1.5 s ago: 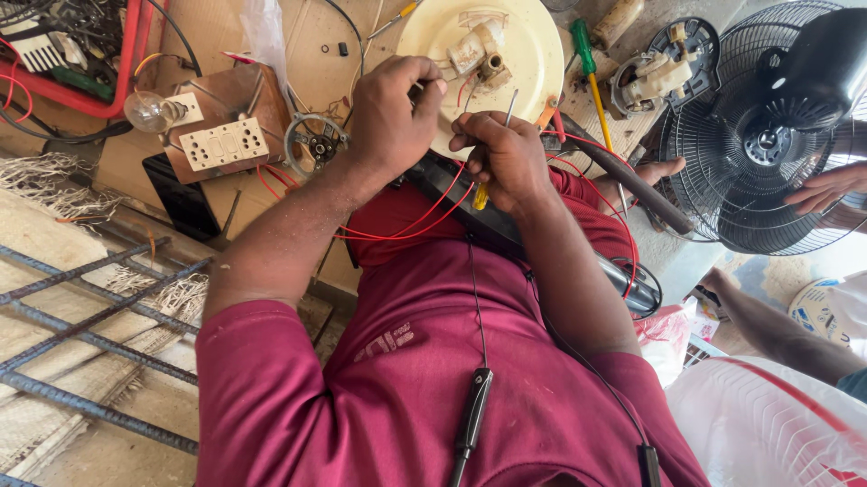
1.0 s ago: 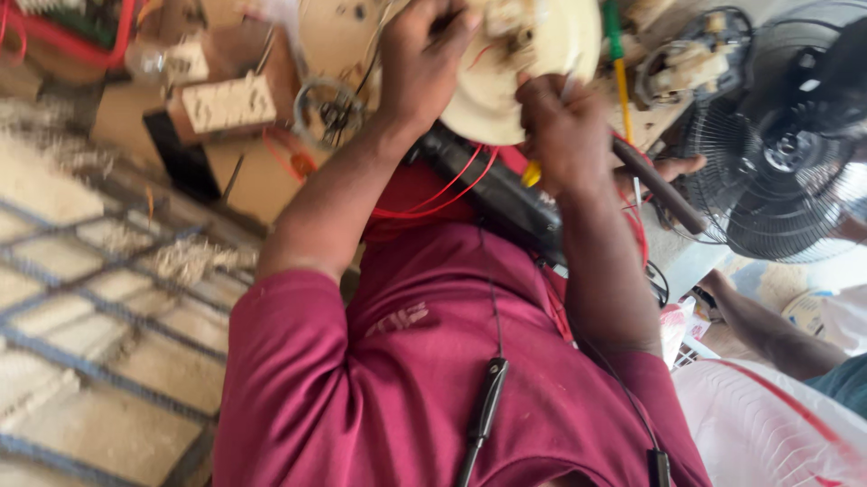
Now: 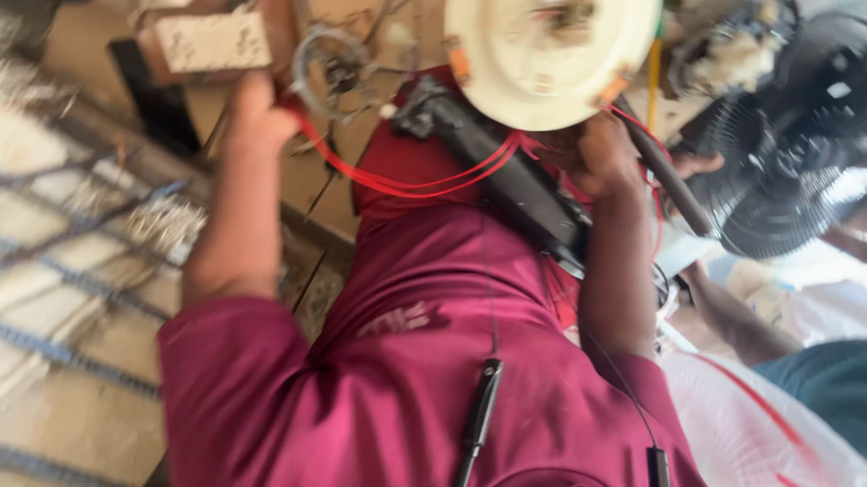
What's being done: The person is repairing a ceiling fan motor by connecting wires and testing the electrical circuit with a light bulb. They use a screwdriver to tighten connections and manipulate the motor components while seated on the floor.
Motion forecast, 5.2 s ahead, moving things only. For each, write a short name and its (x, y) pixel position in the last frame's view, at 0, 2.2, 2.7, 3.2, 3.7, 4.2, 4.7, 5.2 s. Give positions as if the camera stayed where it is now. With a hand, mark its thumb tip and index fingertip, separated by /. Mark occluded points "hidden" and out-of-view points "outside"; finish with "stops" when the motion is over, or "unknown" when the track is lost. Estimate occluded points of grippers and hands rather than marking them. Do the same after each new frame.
red test wires with orange plug: (373, 181) (419, 137) (671, 192) (621, 194) (502, 148) (439, 140) (450, 148) (468, 144)
right hand: (576, 113)/(555, 106) outside outside unknown

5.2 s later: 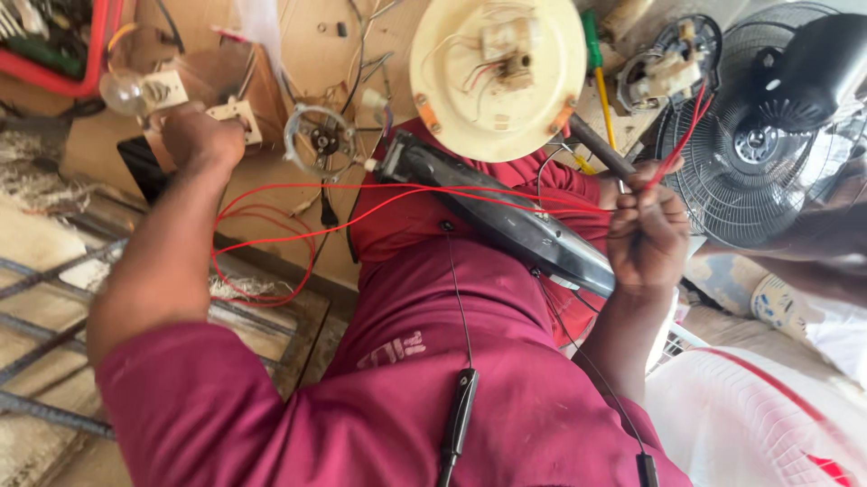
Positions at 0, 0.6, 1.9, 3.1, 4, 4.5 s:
red test wires with orange plug: (400, 189) (400, 195) (333, 206) (276, 209) (270, 210) (264, 213)
left hand: (242, 106)/(220, 102) (481, 90)/(488, 71) (519, 188)/(525, 181) (390, 146)/(395, 139) (385, 135)/(388, 129) (383, 132)/(387, 127)
right hand: (650, 198)/(648, 190) (615, 205)/(609, 190) (572, 213)/(559, 202) (563, 200)/(561, 203) (549, 198)/(548, 199) (548, 199)/(546, 198)

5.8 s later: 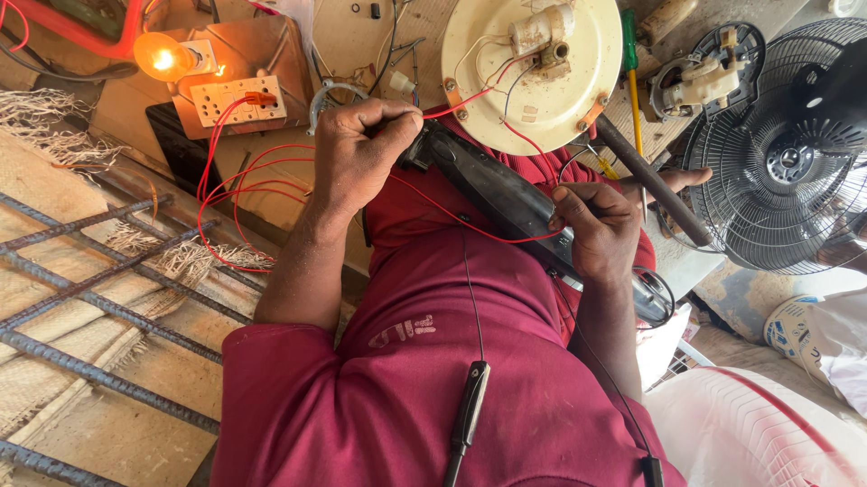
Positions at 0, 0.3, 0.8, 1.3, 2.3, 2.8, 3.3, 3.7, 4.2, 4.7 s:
left hand: (413, 116)/(419, 115) (413, 115)/(418, 114) (415, 119)/(419, 117) (404, 118)/(409, 116) (419, 133)/(423, 130) (415, 126)/(419, 121) (413, 124)/(418, 119) (412, 125)/(417, 121) (411, 124)/(416, 120) (416, 142)/(419, 140)
right hand: (562, 195)/(559, 193) (561, 195)/(559, 194) (559, 194)/(558, 197) (559, 195)/(557, 196) (560, 196)/(559, 195) (562, 198)/(561, 197) (572, 201)/(569, 200) (577, 192)/(573, 195) (593, 202)/(589, 207) (603, 196)/(601, 197)

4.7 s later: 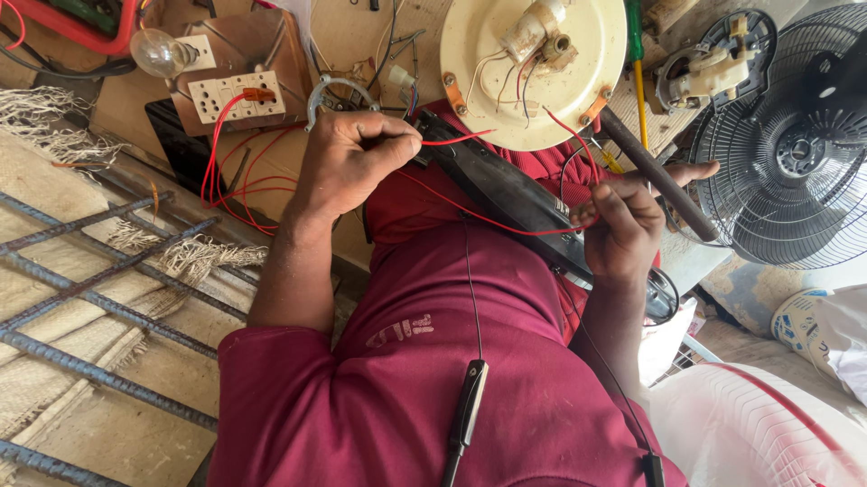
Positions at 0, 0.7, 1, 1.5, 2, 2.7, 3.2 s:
red test wires with orange plug: (275, 181) (270, 182) (273, 183) (233, 205) (215, 217) (351, 186) (330, 194)
left hand: (414, 141)/(417, 139) (413, 131)/(418, 127) (415, 135)/(418, 129) (408, 127)/(413, 124) (404, 126)/(411, 120) (254, 84)/(268, 71) (186, 79)/(193, 85)
right hand: (603, 193)/(601, 195) (581, 183)/(580, 188) (581, 184)/(581, 190) (577, 178)/(571, 182) (573, 179)/(570, 184) (603, 219)/(593, 211) (607, 202)/(597, 194)

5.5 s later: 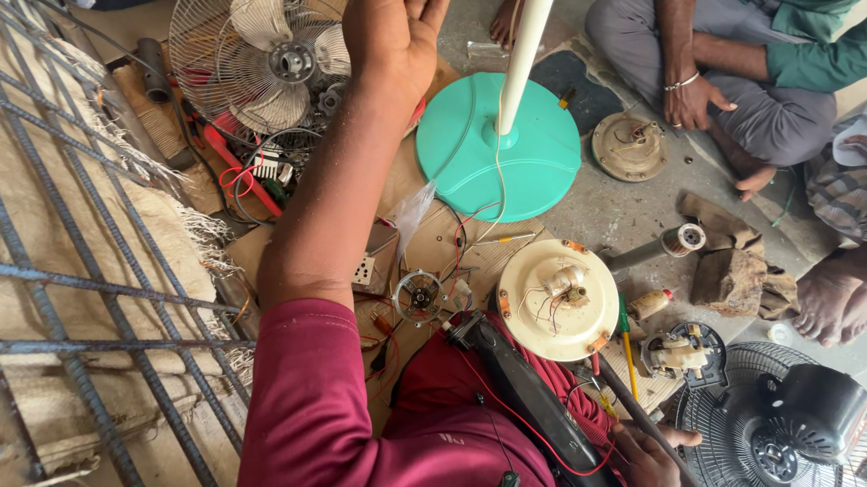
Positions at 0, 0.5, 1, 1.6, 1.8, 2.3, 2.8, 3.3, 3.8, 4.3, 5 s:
steel shaft rod: hidden hidden hidden (475, 161) (545, 186) (647, 279) (647, 305) (639, 307) (640, 315) stops
steel shaft rod: hidden hidden hidden (480, 161) (551, 187) (656, 281) (654, 308) (647, 310) (648, 318) stops
right hand: (619, 423)/(609, 427) (620, 420)/(615, 418) (612, 408)/(605, 395) (681, 393)/(681, 382) (597, 328)/(594, 318) (663, 373)/(661, 354) (642, 384)/(653, 372) (635, 384)/(644, 374) (636, 384)/(645, 376) (635, 381)/(642, 374) (630, 390)/(641, 383)

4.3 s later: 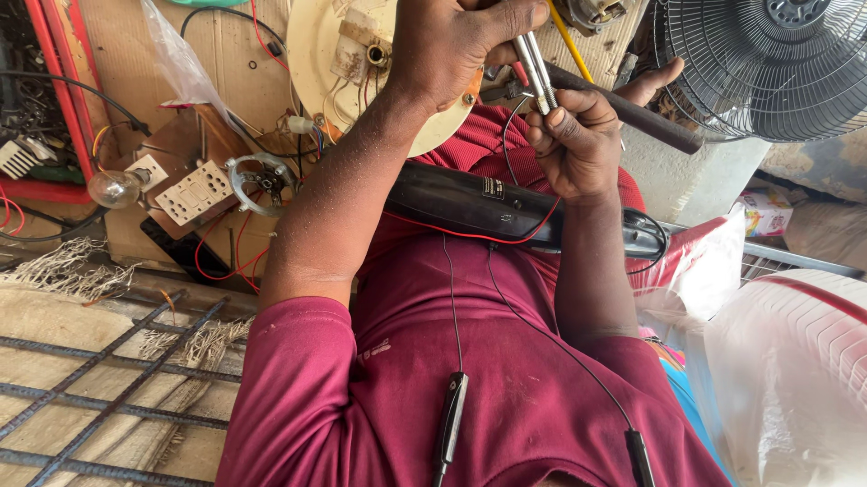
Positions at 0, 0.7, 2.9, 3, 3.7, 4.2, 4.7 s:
steel shaft rod: (513, 27) (518, 24) outside outside (519, 158) (374, 29) (391, 22)
steel shaft rod: (526, 24) (531, 22) (581, 52) (621, 65) (488, 113) (378, 15) (399, 9)
left hand: (535, 6)/(521, 26) (542, 20)/(538, 5) (497, 8)/outside (493, 37)/outside (517, 169)/(523, 137) (386, 57)/(381, 8) (405, 32)/outside
right hand: (559, 111)/(562, 95) (557, 128)/(565, 111) (645, 132)/(655, 123) (728, 115)/(738, 96) (485, 74)/(493, 49) (540, 86)/(519, 64) (542, 98)/(533, 70)

